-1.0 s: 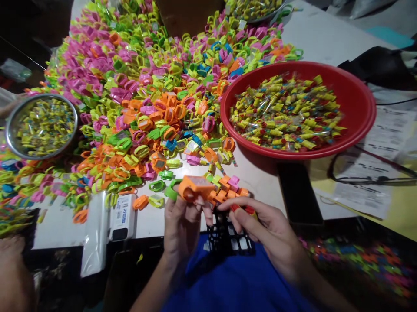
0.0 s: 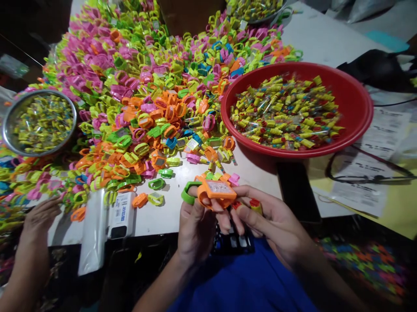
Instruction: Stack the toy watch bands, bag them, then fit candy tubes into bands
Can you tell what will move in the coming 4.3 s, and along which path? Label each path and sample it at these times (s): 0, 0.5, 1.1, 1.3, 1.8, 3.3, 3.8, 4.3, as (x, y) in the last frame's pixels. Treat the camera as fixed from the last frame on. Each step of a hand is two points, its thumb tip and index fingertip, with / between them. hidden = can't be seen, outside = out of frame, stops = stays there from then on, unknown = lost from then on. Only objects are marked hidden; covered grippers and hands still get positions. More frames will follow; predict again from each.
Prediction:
black grid rack with stacked bands: (231, 222) (231, 222) (231, 222) (231, 222) (231, 222) (231, 222) (231, 222) (213, 206)
green watch band: (190, 192) (190, 201) (194, 189) (209, 191) (214, 199) (183, 245) (196, 235) (204, 222)
orange watch band: (216, 193) (229, 201) (247, 179) stops
yellow candy tube with red cap: (255, 206) (264, 201) (309, 210) (236, 204) (236, 210) (199, 225) hidden hidden
left hand: (205, 199)/(206, 201) (205, 204)/(213, 205) (186, 197)/(203, 203) (193, 200)/(203, 207) (195, 203)/(208, 218) (198, 233)/(198, 226) (205, 230)/(204, 220) (202, 225)/(208, 214)
right hand: (234, 203)/(223, 195) (241, 195)/(237, 199) (272, 193)/(264, 179) (237, 200)/(221, 199) (237, 201)/(213, 195) unknown

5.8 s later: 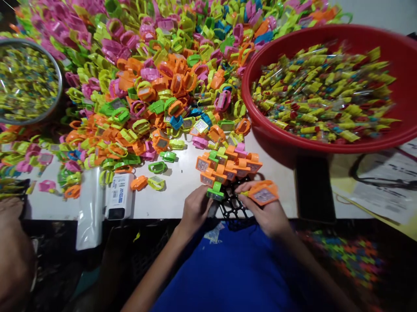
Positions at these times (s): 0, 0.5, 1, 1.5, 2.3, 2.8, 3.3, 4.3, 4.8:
black grid rack with stacked bands: (235, 186) (231, 186) (233, 192) (230, 192) (227, 193) stops
green watch band: (216, 192) (218, 194) (217, 193) (209, 191) (208, 193) (209, 194) (208, 194) (203, 188) (203, 189)
orange watch band: (263, 193) (234, 191) (229, 191) (222, 191) (219, 193) (221, 194) (221, 193) (216, 189) (216, 189)
orange watch band: (243, 127) (243, 127) (243, 127) (248, 135) (252, 200) (234, 194) (234, 193) (229, 189) (229, 190)
yellow watch band: (233, 138) (233, 138) (233, 138) (233, 138) (233, 138) (233, 138) (233, 138) (277, 176) (264, 191)
right hand: (240, 193)/(241, 191) (235, 194)/(226, 188) (250, 184)/(240, 185) (248, 153)/(246, 153) (237, 197)/(235, 195) (235, 197)/(228, 187) (235, 196)/(228, 191) (280, 181)/(270, 171) (245, 190)/(241, 189)

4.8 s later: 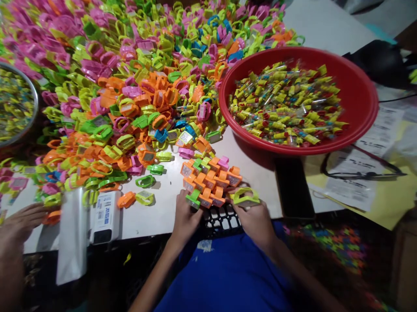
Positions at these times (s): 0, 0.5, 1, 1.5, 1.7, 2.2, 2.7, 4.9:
yellow watch band: (246, 197) (233, 195) (230, 195) (228, 195) (226, 194) (226, 194) (228, 196) hidden
light green watch band: (214, 136) (214, 136) (214, 136) (214, 136) (218, 146) (261, 193) (241, 198) hidden
yellow watch band: hidden hidden hidden hidden hidden (235, 143) (235, 143) (236, 154)
right hand: (232, 196)/(229, 196) (231, 198)/(224, 195) (235, 200)/(227, 194) (228, 147)/(214, 129) (230, 151)/(220, 145) (239, 192)/(241, 191) (239, 199)/(229, 190) (240, 163)/(240, 157)

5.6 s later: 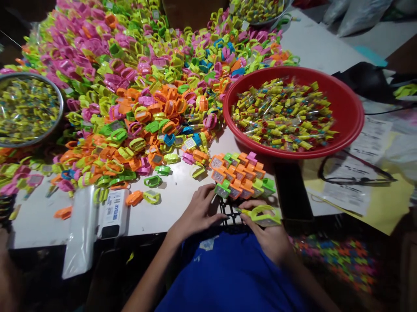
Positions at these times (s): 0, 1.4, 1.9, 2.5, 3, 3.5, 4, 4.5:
black grid rack with stacked bands: (238, 191) (241, 185) (242, 187) (230, 175) (230, 175) (230, 175) (226, 178) (227, 175)
green watch band: (223, 189) (228, 191) (227, 188) (212, 175) (212, 175) (212, 175) (210, 178) (212, 174)
yellow watch band: (258, 187) (259, 180) (260, 177) (242, 166) (242, 166) (242, 166) (240, 169) (242, 166)
light green watch band: (268, 185) (269, 178) (269, 175) (251, 163) (251, 163) (251, 163) (250, 166) (251, 163)
yellow watch band: (264, 216) (235, 205) (236, 203) (220, 188) stops
yellow watch band: (199, 172) (199, 172) (201, 173) (186, 206) (217, 205) (258, 191) (234, 189) (231, 186)
pink watch band: (188, 159) (188, 159) (188, 159) (188, 159) (171, 176) (192, 179) (199, 178) (199, 178)
left hand: (227, 217)/(224, 188) (225, 209)/(225, 188) (199, 183)/(200, 175) (185, 210)/(193, 203) (192, 184)/(190, 176) (202, 198)/(206, 190) (214, 195)/(215, 191) (207, 198)/(211, 190)
right hand: (242, 210)/(243, 211) (234, 206)/(228, 202) (233, 213)/(234, 202) (218, 220)/(207, 210) (227, 213)/(220, 216) (239, 195)/(241, 194) (234, 195)/(228, 185) (235, 193)/(229, 186)

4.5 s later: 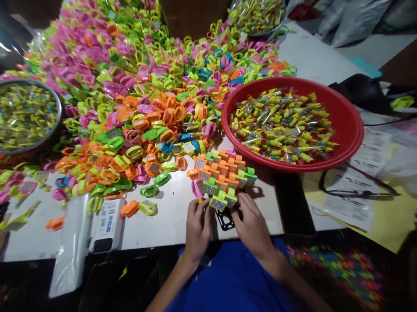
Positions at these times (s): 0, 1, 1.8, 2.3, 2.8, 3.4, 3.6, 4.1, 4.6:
black grid rack with stacked bands: (225, 189) (228, 191) (227, 192) (225, 181) (234, 181) (235, 204) (232, 198) (225, 195) (220, 193)
green watch band: (210, 186) (211, 188) (210, 190) (208, 211) stops
light green watch band: (250, 176) (251, 177) (251, 176) (255, 174) (255, 177) (256, 189) (253, 189) (249, 186) (246, 185)
pink watch band: (197, 188) (250, 198) (240, 196) (240, 193) (240, 200) (240, 211) (238, 211) (233, 208) (231, 206)
orange watch band: (193, 173) (193, 173) (192, 182) (177, 220) (222, 214) (260, 208) (255, 207) (246, 207) (240, 205)
left hand: (205, 210)/(209, 201) (215, 209)/(219, 202) (191, 182)/(191, 180) (182, 214)/(182, 195) (234, 210)/(239, 182) (226, 215)/(239, 200) stops

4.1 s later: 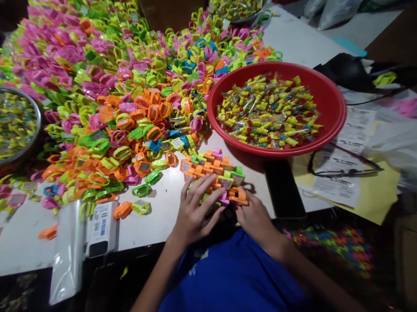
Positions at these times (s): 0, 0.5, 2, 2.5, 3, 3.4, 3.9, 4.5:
black grid rack with stacked bands: (214, 186) (209, 185) (235, 183) (222, 187) (211, 176) stops
green watch band: (184, 202) (184, 202) (184, 202) (193, 186) (187, 174) (191, 171) stops
light green watch band: (238, 175) (235, 174) (260, 179) (244, 169) (231, 160) stops
yellow watch band: hidden hidden hidden (210, 193) (200, 184) stops
yellow watch band: hidden hidden hidden (222, 190) (210, 180) stops
pink watch band: (223, 198) (221, 197) (243, 192) (231, 187) (219, 178) stops
orange watch band: (238, 196) (231, 195) hidden (241, 188) (228, 177) stops
blue watch band: hidden hidden (183, 144) (180, 167) (181, 167) (171, 179) (260, 199) (243, 177)
yellow watch band: hidden hidden (189, 145) (185, 173) (182, 173) (171, 193) (195, 218) (188, 212)
left hand: (219, 205)/(225, 189) (217, 205)/(224, 187) (196, 165)/(196, 157) (175, 197)/(185, 181) (180, 184)/(173, 177) (172, 205)/(170, 198) (194, 225)/(194, 217) (202, 205)/(198, 202)

